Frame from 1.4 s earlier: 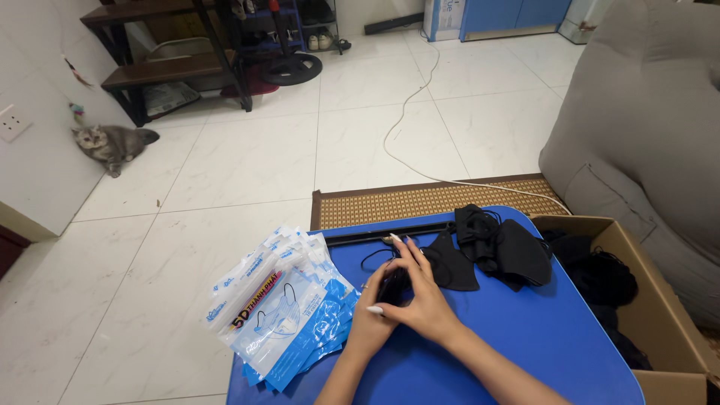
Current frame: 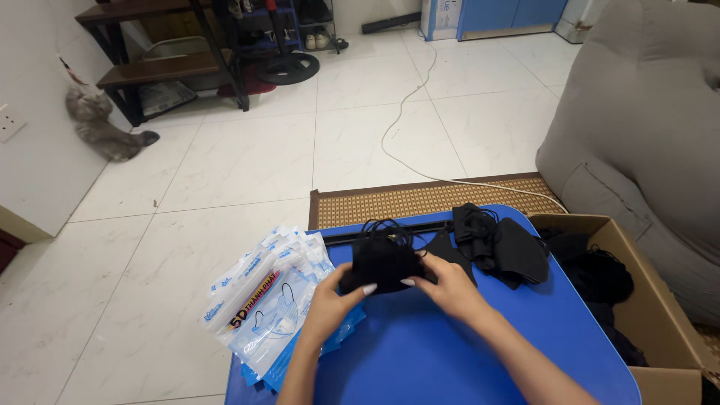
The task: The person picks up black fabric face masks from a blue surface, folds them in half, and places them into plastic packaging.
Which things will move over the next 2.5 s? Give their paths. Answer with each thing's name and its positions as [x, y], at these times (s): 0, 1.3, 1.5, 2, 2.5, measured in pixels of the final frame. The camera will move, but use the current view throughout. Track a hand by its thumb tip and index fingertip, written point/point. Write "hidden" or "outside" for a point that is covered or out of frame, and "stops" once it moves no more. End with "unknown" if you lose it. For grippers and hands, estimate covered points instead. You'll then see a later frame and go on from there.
stack of black face masks: [384, 261] [387, 265] [379, 266] [367, 265] [380, 274]
left hand: [373, 287]/[367, 267] [360, 268]/[346, 251] [374, 267]/[372, 285] [357, 266]/[360, 254] [369, 272]/[375, 263]
right hand: [408, 281]/[407, 260] [406, 288]/[402, 285] [395, 285]/[389, 285] [407, 264]/[410, 252] [394, 272]/[385, 264]

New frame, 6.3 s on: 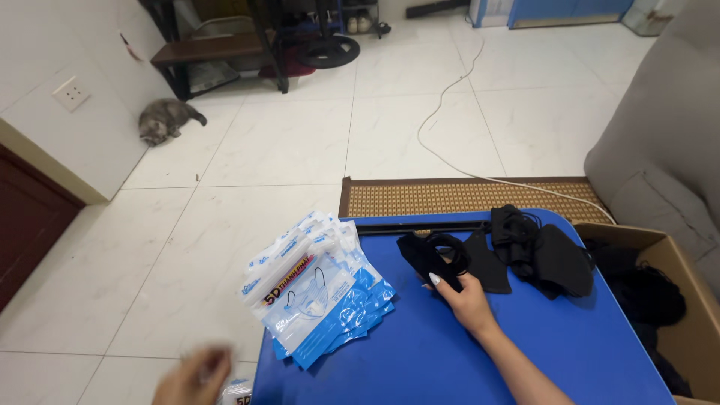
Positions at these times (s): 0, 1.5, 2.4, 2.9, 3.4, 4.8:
stack of black face masks: [431, 260] [451, 250] [421, 275] [429, 279] [439, 286] hidden
blue and white plastic mask pouch: [304, 295] [388, 283] [364, 271] [368, 280] [386, 275] [420, 252]
left hand: [233, 343]/[227, 330] [403, 325]/[394, 310] [410, 290]/[404, 282] [392, 278]/[393, 281] [417, 286]/[417, 288] [417, 279]/[435, 264]
right hand: [433, 280]/[429, 268] [452, 265]/[442, 260] [434, 280]/[425, 275] [437, 286]/[433, 271] [433, 287]/[424, 280] [445, 276]/[437, 265]

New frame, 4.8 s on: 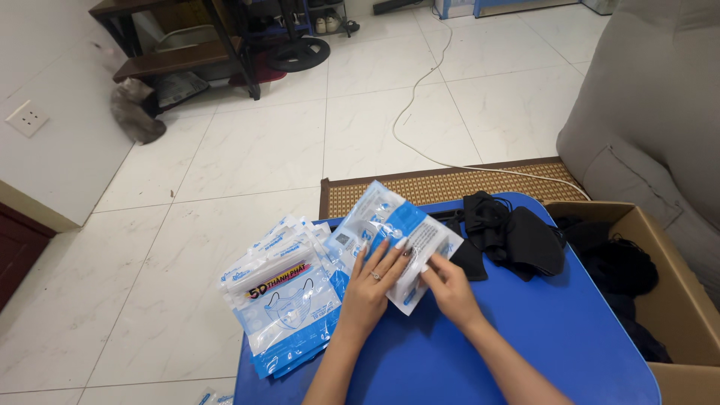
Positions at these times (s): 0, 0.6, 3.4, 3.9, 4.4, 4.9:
blue and white plastic mask pouch: [394, 244] [394, 265] hidden hidden hidden hidden
small stack of black face masks: [469, 259] [469, 259] [391, 238] [386, 255] [382, 264] [381, 260]
left hand: [391, 271]/[406, 255] [368, 243]/[375, 246] [321, 280]/[336, 270] [384, 265]/[390, 251] [371, 262]/[372, 256] [384, 270]/[387, 263]
right hand: [420, 265]/[412, 255] [415, 263]/[414, 261] [414, 251]/[410, 236] [390, 279]/[386, 249] [453, 243]/[452, 224] [405, 276]/[389, 252]

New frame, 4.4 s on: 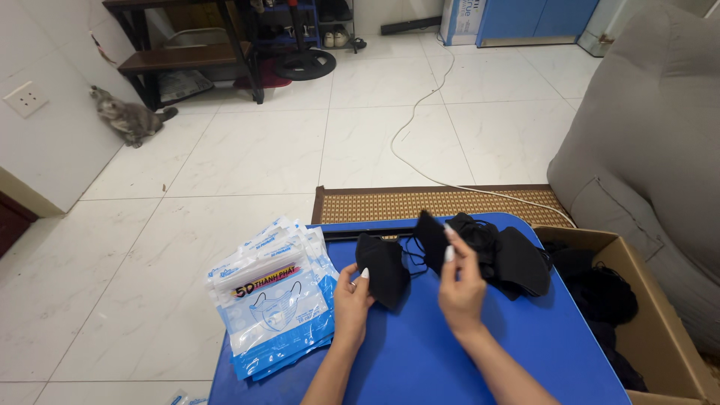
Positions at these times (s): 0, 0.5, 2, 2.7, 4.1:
small stack of black face masks: [382, 270] [385, 265] [378, 276] [338, 265] [335, 266]
thick stack of black face masks: [522, 262] [522, 262] [501, 245] [405, 297] [429, 291]
left hand: [367, 271]/[367, 265] [379, 279]/[383, 272] [358, 273]/[365, 262] [320, 268]/[325, 255] [315, 262]/[319, 255]
right hand: [451, 257]/[451, 238] [400, 286]/[387, 262] [519, 257]/[521, 239] [406, 313]/[401, 281] [402, 267]/[384, 267]

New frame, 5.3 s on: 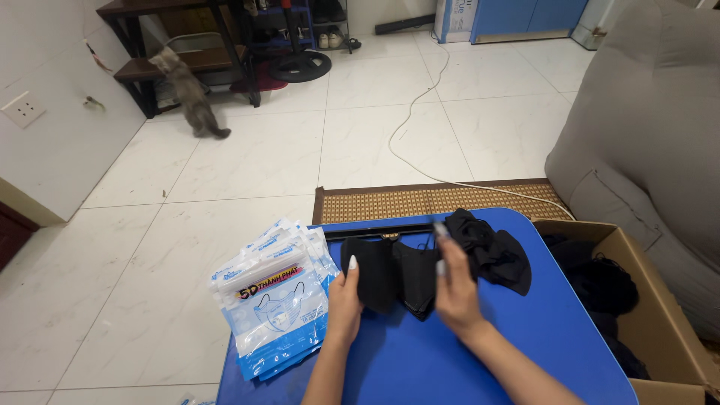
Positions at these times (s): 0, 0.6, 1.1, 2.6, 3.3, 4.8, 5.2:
small stack of black face masks: [370, 272] [345, 261] [331, 260] [345, 260] [338, 263] [373, 262] [341, 262]
left hand: [354, 259]/[373, 262] [327, 258]/[336, 250] [312, 255]/[322, 253] [331, 260]/[336, 249] [321, 257]/[328, 253] [355, 266]/[379, 252] [330, 259]/[333, 252]
right hand: [442, 267]/[440, 239] [413, 277]/[404, 255] [398, 306]/[408, 264] [412, 278]/[409, 248] [406, 303]/[407, 267] [390, 306]/[380, 280] [411, 294]/[415, 260]

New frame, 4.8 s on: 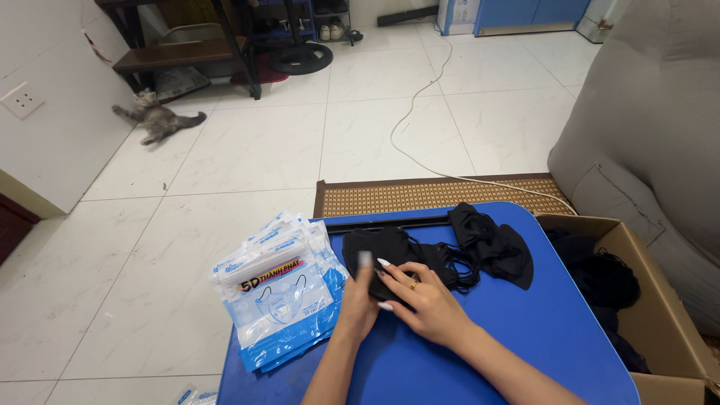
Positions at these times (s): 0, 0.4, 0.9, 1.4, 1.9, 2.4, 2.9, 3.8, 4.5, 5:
small stack of black face masks: [375, 255] [343, 256] [345, 258] [353, 259] [376, 260] [344, 254] [347, 255] [353, 257] [381, 266] [336, 253]
left hand: [358, 260]/[381, 245] [332, 253]/[335, 246] [334, 252]/[336, 248] [345, 248]/[345, 247] [364, 259]/[384, 248] [326, 252]/[335, 243] [329, 251]/[338, 244] [336, 246]/[344, 244] [374, 261]/[383, 251] [319, 249]/[325, 243]
right hand: [392, 299]/[383, 273] [413, 288]/[417, 254] [420, 286]/[414, 265] [459, 247]/[455, 222] [395, 306]/[378, 269] [410, 300]/[415, 259] [416, 302]/[415, 263] [457, 260]/[442, 232] [400, 301]/[384, 270] [415, 307]/[413, 266]

